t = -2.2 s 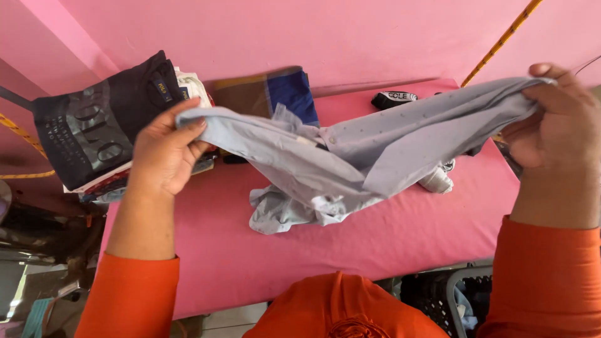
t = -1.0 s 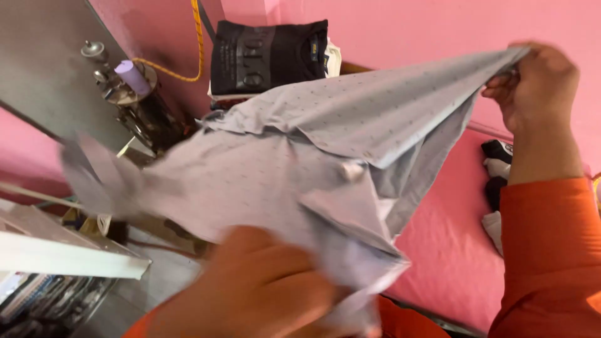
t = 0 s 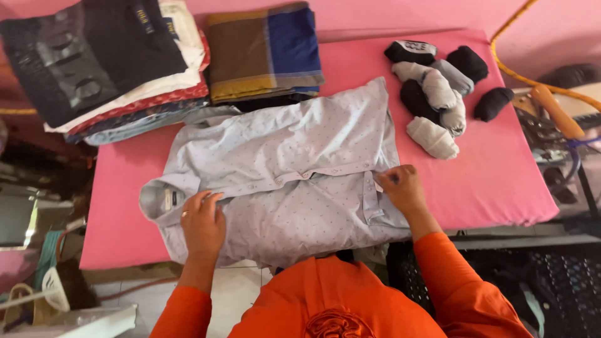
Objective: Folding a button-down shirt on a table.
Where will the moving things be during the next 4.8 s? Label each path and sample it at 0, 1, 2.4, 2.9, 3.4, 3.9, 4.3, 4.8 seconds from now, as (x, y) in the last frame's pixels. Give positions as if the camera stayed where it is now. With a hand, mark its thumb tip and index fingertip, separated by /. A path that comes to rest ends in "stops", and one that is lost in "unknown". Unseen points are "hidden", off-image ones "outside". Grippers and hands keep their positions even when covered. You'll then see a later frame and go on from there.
light gray patterned button-down shirt: (291, 177) (292, 170) (301, 164) (293, 166) (304, 168) (301, 165) (306, 166) (306, 164)
left hand: (221, 210)/(222, 196) (256, 200)/(259, 173) (260, 200)/(257, 175) (260, 200)/(258, 174) (258, 200)/(256, 173) (255, 198)/(263, 176) stops
right hand: (379, 180)/(387, 177) (383, 148)/(391, 147) (420, 133)/(425, 116) (405, 157)/(412, 155) (434, 144)/(427, 153) (423, 149)/(428, 147) (425, 167)/(433, 163) (433, 159)/(437, 161)

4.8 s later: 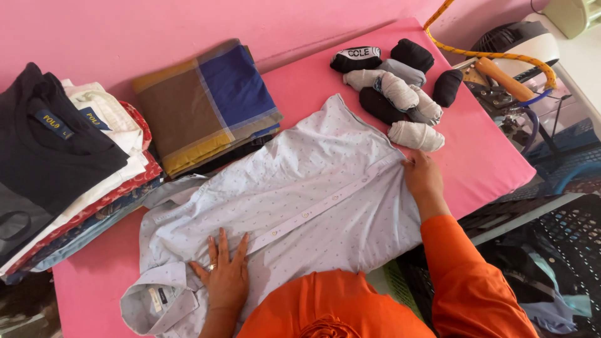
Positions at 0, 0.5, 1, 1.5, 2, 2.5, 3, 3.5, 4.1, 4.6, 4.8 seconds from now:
light gray patterned button-down shirt: (285, 208) (285, 208) (283, 212) (283, 213) (290, 216) (297, 220) (289, 219) (284, 219) (289, 227) (297, 220) (300, 216)
left hand: (245, 262)/(246, 236) (245, 263)/(245, 237) (243, 263)/(243, 237) (243, 264)/(236, 238) (219, 280)/(203, 260) (160, 332)/outside (148, 328)/(143, 336) outside (124, 318)/(116, 318) (168, 216)/(154, 218) (157, 216)/(145, 217)
right hand: (406, 163)/(410, 164) (405, 162)/(411, 160) (398, 150)/(398, 152) (408, 160)/(412, 158) (407, 195)/(424, 198) (424, 227)/(433, 225) (431, 232)/(431, 214) (438, 232)/(431, 218) (390, 202)/(402, 194) (365, 215)/(380, 190) (370, 212)/(382, 189)

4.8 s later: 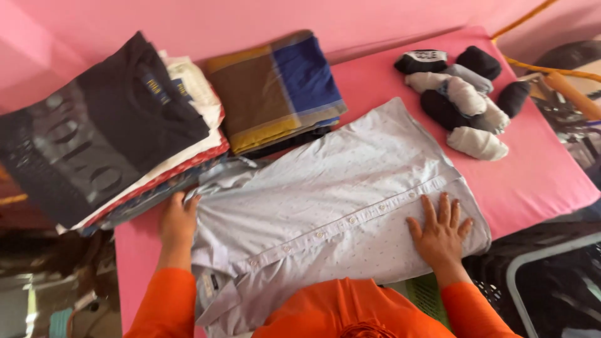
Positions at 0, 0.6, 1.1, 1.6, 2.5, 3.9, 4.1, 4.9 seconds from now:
light gray patterned button-down shirt: (338, 214) (323, 206) (319, 214) (328, 216) (336, 217) (294, 96) (320, 159) (342, 200)
left hand: (196, 197)/(184, 197) (279, 213)/(278, 198) (282, 205)/(271, 178) (289, 223)/(281, 198) (205, 240)/(180, 236) outside/(0, 145) (140, 254)/(141, 249) (217, 302)/(209, 295)
right hand: (412, 219)/(427, 198) (404, 116)/(412, 106) (401, 112)/(404, 108) (349, 183)/(349, 154) (425, 152)/(431, 142) (572, 70)/(568, 57) (519, 136)/(520, 122) (480, 207)/(484, 199)

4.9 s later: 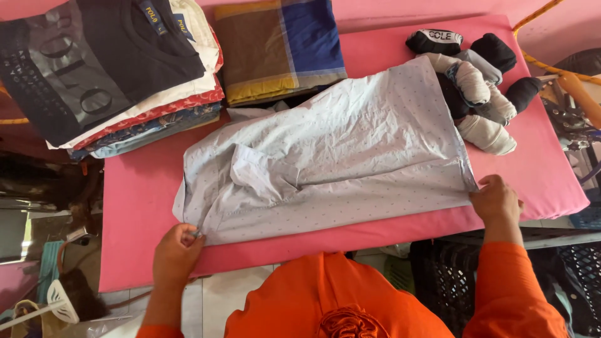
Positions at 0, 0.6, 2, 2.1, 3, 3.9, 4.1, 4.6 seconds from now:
light gray patterned button-down shirt: (338, 164) (338, 161) (338, 161) (337, 160) (342, 162) (351, 164) stops
left hand: (202, 240)/(196, 233) (269, 231)/(276, 204) (272, 236)/(274, 205) (273, 236)/(275, 205) (271, 235)/(256, 191) (239, 182)/(237, 168) (253, 174)/(248, 162) (245, 196)/(253, 203)
right hand: (474, 194)/(479, 188) (415, 182)/(436, 166) (263, 151)/(269, 152) (267, 148)/(272, 147) (337, 217)/(339, 191) (384, 161)/(385, 155) (312, 171)/(319, 160) (328, 190)/(318, 192)

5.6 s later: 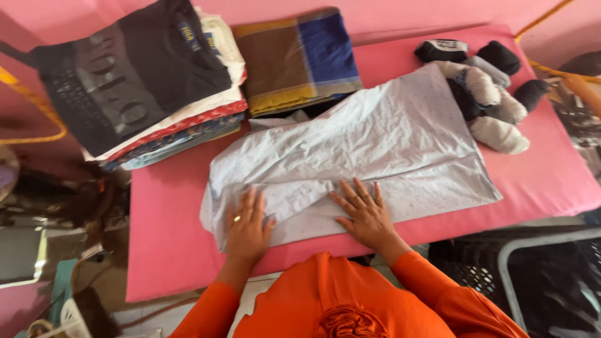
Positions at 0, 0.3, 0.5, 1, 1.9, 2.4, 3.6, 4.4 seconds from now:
light gray patterned button-down shirt: (357, 161) (347, 166) (345, 168) (346, 168) (351, 171) (329, 182) (343, 194) (342, 195)
left hand: (276, 222)/(263, 193) (255, 229)/(239, 203) (236, 235)/(228, 213) (223, 254)/(211, 237) (228, 151)/(216, 153) (229, 153)/(221, 153) (223, 215)/(218, 212) (215, 218)/(220, 211)
right hand: (336, 217)/(333, 192) (429, 182)/(441, 165) (465, 176)/(471, 164) (474, 205)/(480, 185) (427, 175)/(428, 172) (400, 104)/(403, 92) (469, 177)/(464, 172) (411, 152)/(423, 138)

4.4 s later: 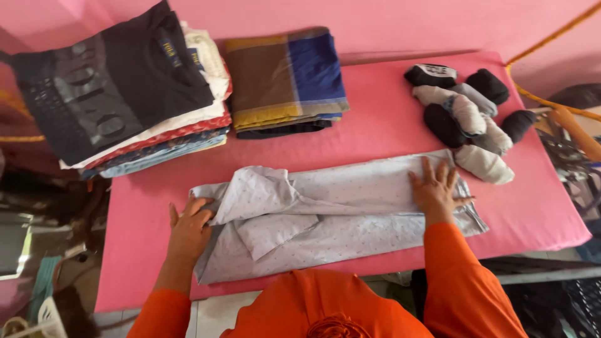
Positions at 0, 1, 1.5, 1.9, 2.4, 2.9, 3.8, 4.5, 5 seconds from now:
left hand: (208, 227)/(213, 220) (257, 190)/(252, 182) (255, 219)/(254, 215) (255, 250)/(253, 255) (271, 267)/(269, 261) (244, 216)/(247, 207) (245, 228)/(240, 217) (274, 222)/(275, 198) (213, 195)/(185, 185)
right hand: (410, 171)/(423, 157) (290, 190)/(296, 180) (300, 230)/(301, 225) (310, 244)/(316, 241) (294, 266)/(285, 245) (291, 262)/(290, 256) (318, 217)/(321, 200) (389, 204)/(393, 187) (419, 195)/(431, 181)

